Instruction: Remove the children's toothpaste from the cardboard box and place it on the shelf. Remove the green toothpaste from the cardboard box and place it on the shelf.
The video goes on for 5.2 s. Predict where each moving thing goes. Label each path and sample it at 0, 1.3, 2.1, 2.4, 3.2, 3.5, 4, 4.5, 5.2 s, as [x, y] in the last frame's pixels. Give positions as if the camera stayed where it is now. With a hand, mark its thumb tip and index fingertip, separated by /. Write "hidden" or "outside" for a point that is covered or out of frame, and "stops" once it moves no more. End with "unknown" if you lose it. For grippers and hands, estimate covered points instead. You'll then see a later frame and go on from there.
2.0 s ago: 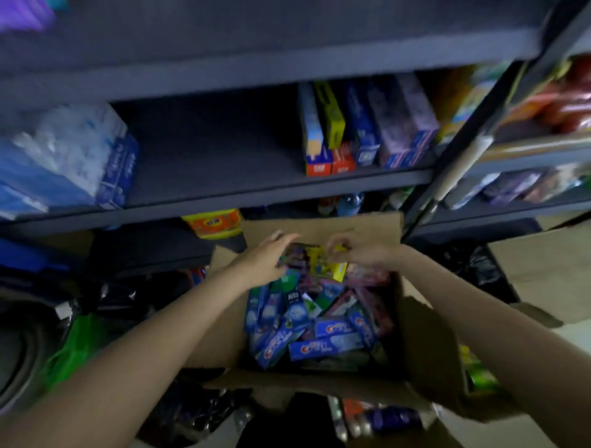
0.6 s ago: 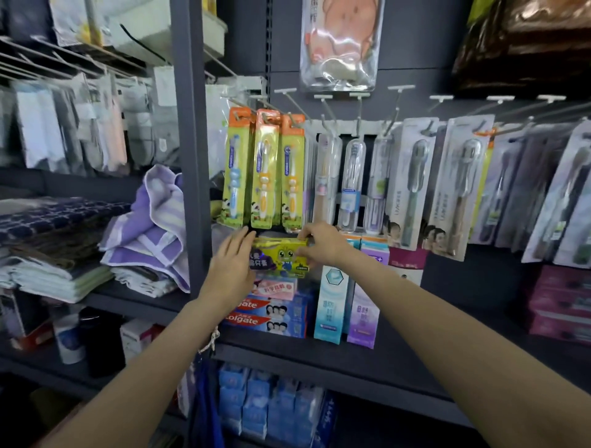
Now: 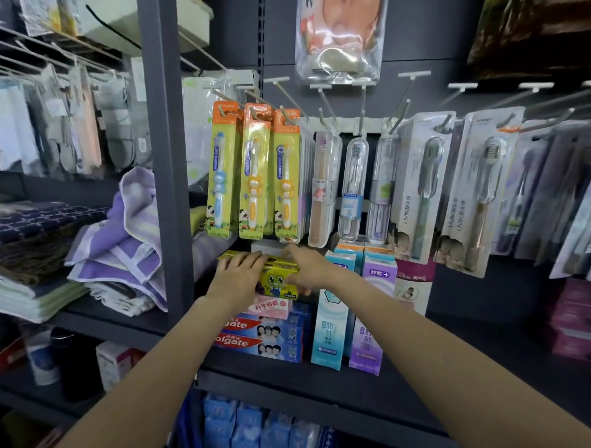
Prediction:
yellow children's toothpaste box: [268, 275] hidden hidden hidden [240, 270] stops
green and blue Darlie toothpaste box: hidden outside outside outside outside outside [552, 302] [550, 299] outside
left hand: [258, 283]/[267, 246] outside outside outside outside/[547, 385] [576, 380]/[559, 359] [522, 323]/[524, 323] [516, 334]/[517, 302] [569, 412]/[577, 381]
right hand: [287, 280]/[282, 254] outside outside outside outside outside [527, 306]/[549, 302] [533, 323]/[538, 310] outside

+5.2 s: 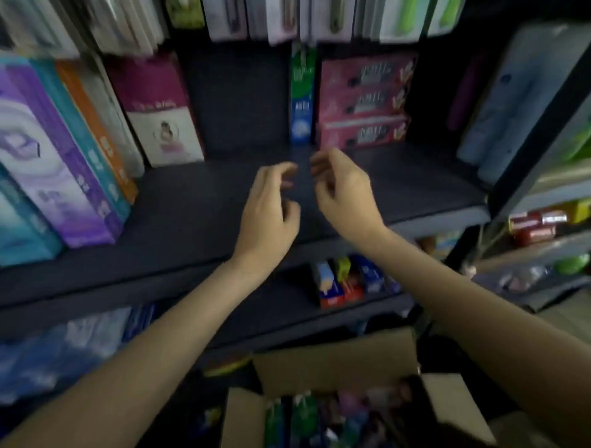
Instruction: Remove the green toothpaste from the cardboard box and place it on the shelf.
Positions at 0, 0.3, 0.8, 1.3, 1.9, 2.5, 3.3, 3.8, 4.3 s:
green and blue Darlie toothpaste box: outside outside [308, 443] [318, 324] [305, 118] [310, 101] [310, 153] hidden hidden
green and blue Darlie toothpaste box: outside outside outside outside outside outside outside outside [295, 447]
left hand: [289, 198]/[295, 164] [302, 439]/[317, 401] outside/[279, 446] [333, 359]/[331, 337] [255, 162]/[256, 151] [256, 176]/[256, 164] [316, 419]/[324, 388] outside outside
right hand: [323, 180]/[313, 162] [339, 422]/[326, 397] outside/[329, 434] [330, 371]/[347, 321] [294, 138]/[321, 125] [297, 123]/[325, 110] [348, 420]/[345, 386] outside/[307, 439] outside/[309, 435]

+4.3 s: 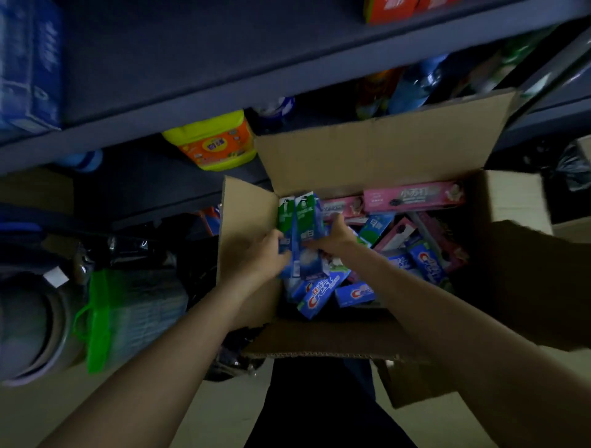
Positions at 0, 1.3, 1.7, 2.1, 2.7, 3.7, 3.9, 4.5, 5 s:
pink baking soda toothpaste box: [414, 197] [414, 197] [414, 197] [414, 197] [414, 197] [416, 211] [443, 166] hidden hidden

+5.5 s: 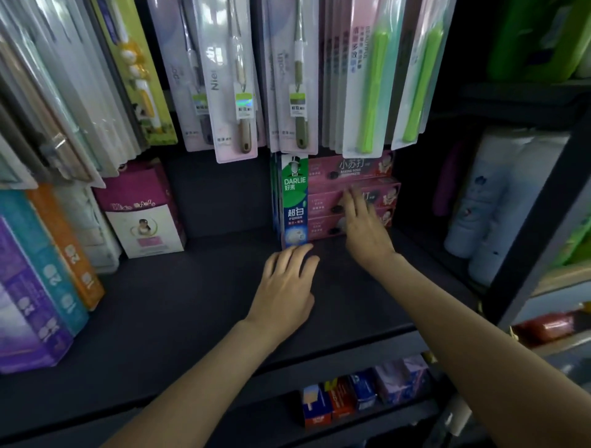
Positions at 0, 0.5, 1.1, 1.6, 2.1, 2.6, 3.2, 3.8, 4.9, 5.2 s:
pink baking soda toothpaste box: hidden hidden outside outside outside [413, 241] [360, 175] stops
left hand: [301, 299]/[312, 265] outside outside outside outside [345, 298]/[357, 228] [318, 228]/[324, 183] [325, 310]/[334, 272] outside outside
right hand: [355, 227]/[349, 187] outside outside outside outside/[395, 423] [422, 261]/[406, 220] [384, 200]/[368, 154] [369, 290]/[361, 261] outside outside

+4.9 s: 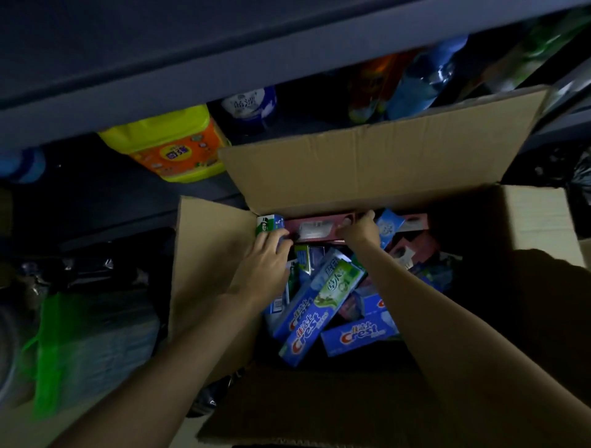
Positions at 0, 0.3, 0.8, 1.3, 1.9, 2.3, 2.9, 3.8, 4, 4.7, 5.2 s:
pink baking soda toothpaste box: [319, 228] [345, 224] hidden hidden hidden hidden hidden hidden hidden hidden hidden
pink baking soda toothpaste box: [405, 272] [405, 272] [405, 272] [405, 272] [405, 272] [405, 272] [405, 272] [389, 284] [435, 273] hidden hidden
left hand: [276, 269]/[282, 247] [316, 260]/[316, 196] unknown
right hand: [349, 220]/[366, 217] [351, 206]/[388, 193] unknown

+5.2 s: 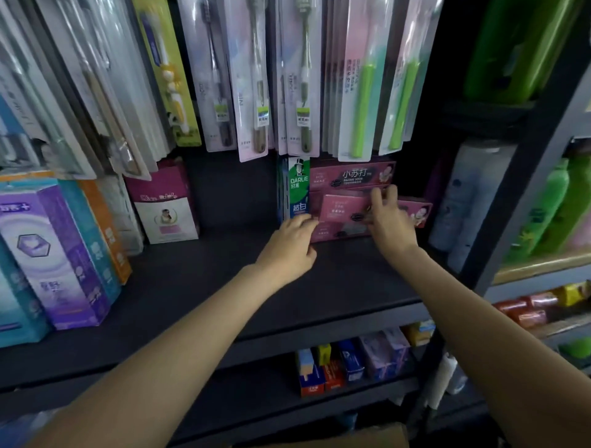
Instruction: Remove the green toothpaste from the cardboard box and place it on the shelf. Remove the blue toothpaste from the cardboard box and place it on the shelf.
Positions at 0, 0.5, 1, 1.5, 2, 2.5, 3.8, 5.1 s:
pink baking soda toothpaste box: [374, 210] [357, 203] stops
blue and green Crest toothpaste box: outside outside outside outside outside outside [197, 307] [191, 242]
left hand: [312, 244]/[318, 214] [300, 256]/[305, 228] [287, 402]/[299, 388] outside outside outside/[204, 423] [133, 303]/[141, 277] [169, 271]/[156, 231]
right hand: [386, 225]/[378, 193] [356, 219]/[359, 193] [319, 347]/[302, 337] outside outside outside/[249, 403] [270, 292]/[263, 273] [241, 255]/[229, 233]

